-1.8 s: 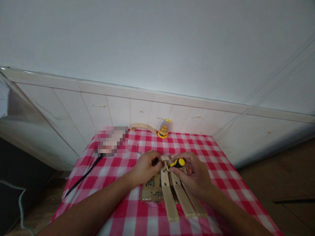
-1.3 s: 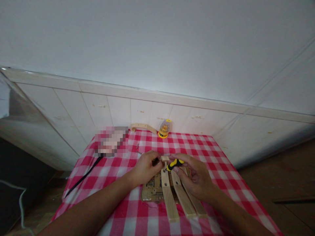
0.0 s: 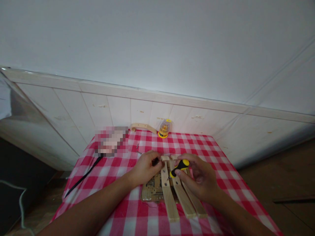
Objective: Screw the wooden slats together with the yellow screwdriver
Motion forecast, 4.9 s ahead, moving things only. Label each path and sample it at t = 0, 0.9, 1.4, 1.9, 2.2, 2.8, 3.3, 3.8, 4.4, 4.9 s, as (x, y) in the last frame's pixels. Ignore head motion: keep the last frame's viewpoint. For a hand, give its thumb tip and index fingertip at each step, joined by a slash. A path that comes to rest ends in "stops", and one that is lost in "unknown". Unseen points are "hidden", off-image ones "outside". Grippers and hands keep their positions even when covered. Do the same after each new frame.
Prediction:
yellow and black screwdriver: (179, 168) (178, 174) (179, 174) (176, 175) (176, 175) (178, 176) (178, 163) (177, 164) stops
right hand: (178, 168)/(177, 160) (171, 175)/(174, 169) (171, 175)/(175, 171) (175, 177)/(173, 171) (171, 178)/(177, 172) (172, 178)/(178, 171) (174, 163)/(179, 159) (176, 166)/(171, 157) (172, 166)/(172, 159) (169, 167)/(173, 160)

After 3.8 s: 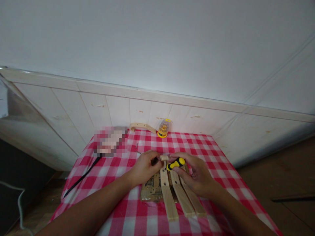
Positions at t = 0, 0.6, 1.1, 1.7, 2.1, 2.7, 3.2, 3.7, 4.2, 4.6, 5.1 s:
yellow and black screwdriver: (176, 164) (175, 164) (175, 164) (175, 163) (173, 163) (174, 163) (175, 162) (177, 171) (176, 173) (177, 176) (177, 176)
right hand: (175, 166)/(170, 157) (171, 165)/(172, 159) (168, 167)/(173, 160) (168, 164)/(174, 159) (175, 165)/(168, 155) (173, 164)/(172, 158) (170, 163)/(174, 158) (174, 171)/(177, 165) (174, 174)/(175, 168) (176, 178)/(171, 172) (177, 179)/(171, 175)

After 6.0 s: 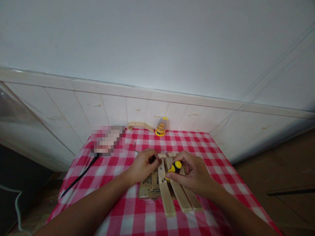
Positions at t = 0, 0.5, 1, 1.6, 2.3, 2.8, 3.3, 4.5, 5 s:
yellow and black screwdriver: (174, 169) (174, 159) (173, 159) (171, 159) (172, 158) (171, 159) (172, 159) hidden (185, 169)
wooden slat assembly: (175, 185) (175, 183) (176, 183) (175, 183) (175, 183) (175, 183) (175, 183) (173, 172) (168, 178)
left hand: (159, 159)/(158, 162) (159, 159)/(157, 162) (159, 159)/(157, 162) (159, 159)/(158, 162) (160, 159)/(158, 162) (160, 159)/(158, 162) (159, 159)/(158, 162) (159, 153)/(156, 157) (155, 161)/(151, 165)
right hand: (165, 170)/(174, 166) (169, 158)/(172, 155) (168, 160)/(167, 150) (171, 160)/(168, 151) (167, 160)/(172, 155) (168, 160)/(170, 152) (166, 160)/(173, 155) unknown

